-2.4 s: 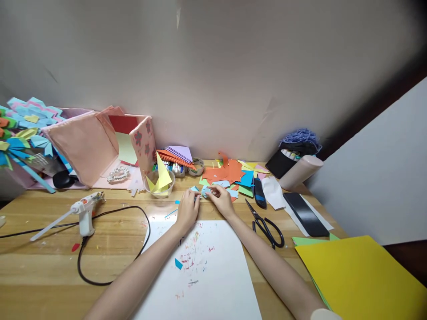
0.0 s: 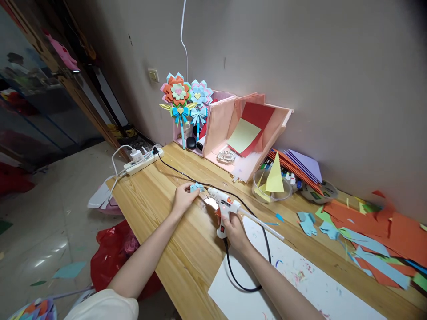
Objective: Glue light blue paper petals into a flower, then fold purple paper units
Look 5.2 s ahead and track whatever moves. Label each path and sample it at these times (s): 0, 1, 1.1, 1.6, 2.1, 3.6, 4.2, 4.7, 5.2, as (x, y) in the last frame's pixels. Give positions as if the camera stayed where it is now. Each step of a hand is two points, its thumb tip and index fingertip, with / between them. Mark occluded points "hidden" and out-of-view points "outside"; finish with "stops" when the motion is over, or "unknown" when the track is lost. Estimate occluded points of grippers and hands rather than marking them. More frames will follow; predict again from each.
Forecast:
white hot glue gun: (225, 204) (225, 205) (225, 204) (223, 205) (206, 174) (218, 172) stops
light blue folded paper petal: (196, 188) (196, 187) (196, 187) (194, 185) (189, 194) (302, 239) (297, 236) (299, 230) (305, 228)
left hand: (200, 189)/(198, 188) (200, 189)/(198, 188) (200, 189)/(198, 188) (199, 187)/(196, 185) (197, 196)/(194, 194) (309, 235)/(300, 242) (304, 234)/(297, 239) (307, 245)/(300, 235) (306, 235)/(297, 230)
right hand: (222, 213)/(216, 215) (221, 214)/(218, 218) (221, 214)/(218, 218) (220, 214)/(217, 217) (200, 176)/(204, 174) (313, 245)/(308, 243) (305, 240)/(302, 240) (306, 238)/(308, 232) (307, 235)/(307, 241)

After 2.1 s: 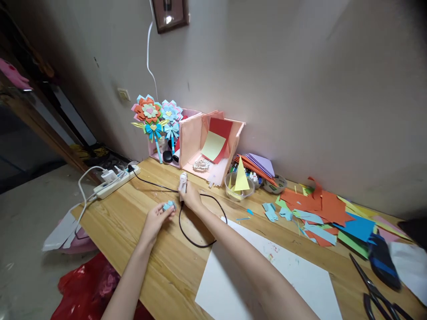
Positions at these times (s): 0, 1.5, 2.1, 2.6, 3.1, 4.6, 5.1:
white hot glue gun: (183, 184) (193, 180) (193, 180) (193, 180) (193, 180) (182, 185) (210, 203)
light blue folded paper petal: (168, 206) (265, 225) (263, 224) (263, 219) (266, 215) (172, 196) (180, 198)
left hand: (176, 206)/(173, 205) (269, 221)/(265, 228) (266, 221)/(263, 227) (269, 229)/(265, 223) (267, 221)/(262, 220) (171, 198)/(171, 198) (178, 198)/(180, 200)
right hand: (178, 187)/(182, 185) (273, 228)/(270, 227) (268, 226)/(266, 227) (268, 224)/(270, 219) (268, 221)/(270, 226) (179, 189)/(181, 187) (210, 214)/(208, 221)

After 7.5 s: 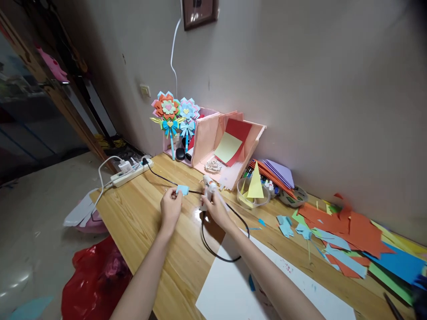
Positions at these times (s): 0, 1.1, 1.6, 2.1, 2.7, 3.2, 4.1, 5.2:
white hot glue gun: (210, 189) (196, 181) stops
light blue folded paper petal: (182, 189) (298, 254) (310, 245) (308, 246) (308, 252) (309, 253) (306, 247) (305, 243)
left hand: (181, 191)/(181, 192) (301, 256)/(290, 253) (312, 246)/(305, 244) (311, 248)/(304, 249) (313, 251)/(299, 251) (312, 254)/(301, 254) (304, 245)/(296, 245) (287, 241)/(300, 237)
right hand: (204, 196)/(203, 194) (309, 269)/(300, 263) (318, 253)/(309, 247) (311, 250)/(313, 257) (315, 255)/(314, 258) (317, 253)/(315, 258) (311, 251)/(307, 254) (315, 251)/(303, 242)

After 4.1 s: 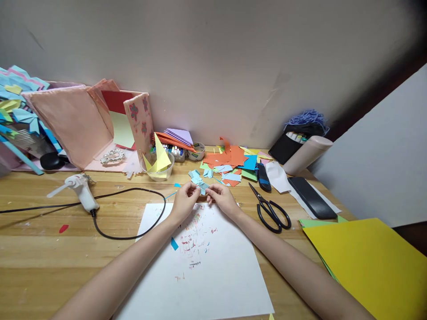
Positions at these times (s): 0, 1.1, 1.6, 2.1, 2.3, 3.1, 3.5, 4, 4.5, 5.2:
light blue folded paper petal: (204, 188) (204, 186) (211, 184) (213, 182) (213, 181) (216, 182) (216, 181) (208, 185) (207, 184) (203, 188)
light blue folded paper petal: (197, 180) (197, 180) (203, 184) (200, 184) (200, 184) (202, 189) (204, 192) (189, 182) (191, 182) (193, 186)
left hand: (201, 188)/(199, 192) (194, 193)/(202, 184) (201, 196)/(205, 193) (205, 196)/(206, 193) (206, 197)/(206, 193) (202, 195)/(201, 195) (204, 196)/(202, 195) (186, 180)/(189, 186) (188, 180)/(190, 188) (191, 186)/(192, 180)
right hand: (205, 189)/(206, 193) (210, 188)/(203, 186) (212, 186)/(215, 180) (213, 184)/(216, 177) (214, 183)/(217, 177) (217, 182)/(216, 179) (215, 182)/(215, 180) (210, 186)/(208, 185) (211, 186)/(207, 184) (208, 186)/(209, 179)

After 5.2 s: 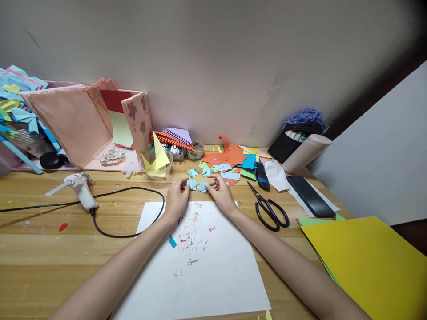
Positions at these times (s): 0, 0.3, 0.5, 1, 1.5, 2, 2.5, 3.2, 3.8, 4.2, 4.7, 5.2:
white hot glue gun: (82, 188) (82, 188) (82, 188) (82, 188) (82, 188) (82, 188) (107, 184) (116, 209) (118, 208) (118, 208) (118, 209) (111, 200)
light blue folded paper petal: (206, 172) (206, 172) (206, 172) (208, 170) (162, 197) (76, 234) (74, 223) (81, 218) (85, 218) (84, 217) (83, 216) (78, 215)
left hand: (190, 185)/(191, 179) (188, 186)/(189, 183) (188, 185)/(189, 185) (189, 183)/(194, 186) (163, 201)/(165, 198) (77, 223)/(84, 224) (77, 219)/(77, 225) (74, 218)/(75, 223) (77, 218)/(80, 222) (78, 217)/(79, 222) (75, 216)/(78, 219) (72, 211)/(76, 215)
right hand: (206, 185)/(208, 178) (208, 180)/(206, 181) (209, 181)/(204, 181) (213, 175)/(208, 168) (168, 194)/(168, 192) (83, 205)/(91, 195) (95, 189)/(96, 197) (108, 228)/(110, 233) (109, 226)/(110, 229) (109, 226)/(110, 230) (109, 226)/(110, 226) unknown

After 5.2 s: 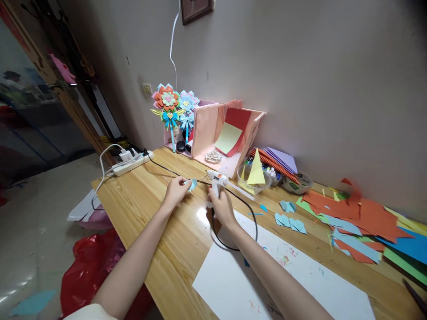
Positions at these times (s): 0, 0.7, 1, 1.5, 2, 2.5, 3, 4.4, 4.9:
white hot glue gun: (212, 187) (208, 176) stops
light blue folded paper petal: (192, 185) (196, 185) (203, 190) (221, 207) (277, 226) (277, 229) (278, 230) (280, 221) (276, 221)
left hand: (192, 181)/(191, 185) (196, 186)/(195, 183) (204, 192)/(200, 187) (224, 207)/(221, 199) (271, 222)/(275, 213) (275, 225)/(276, 217) (275, 226)/(276, 217) unknown

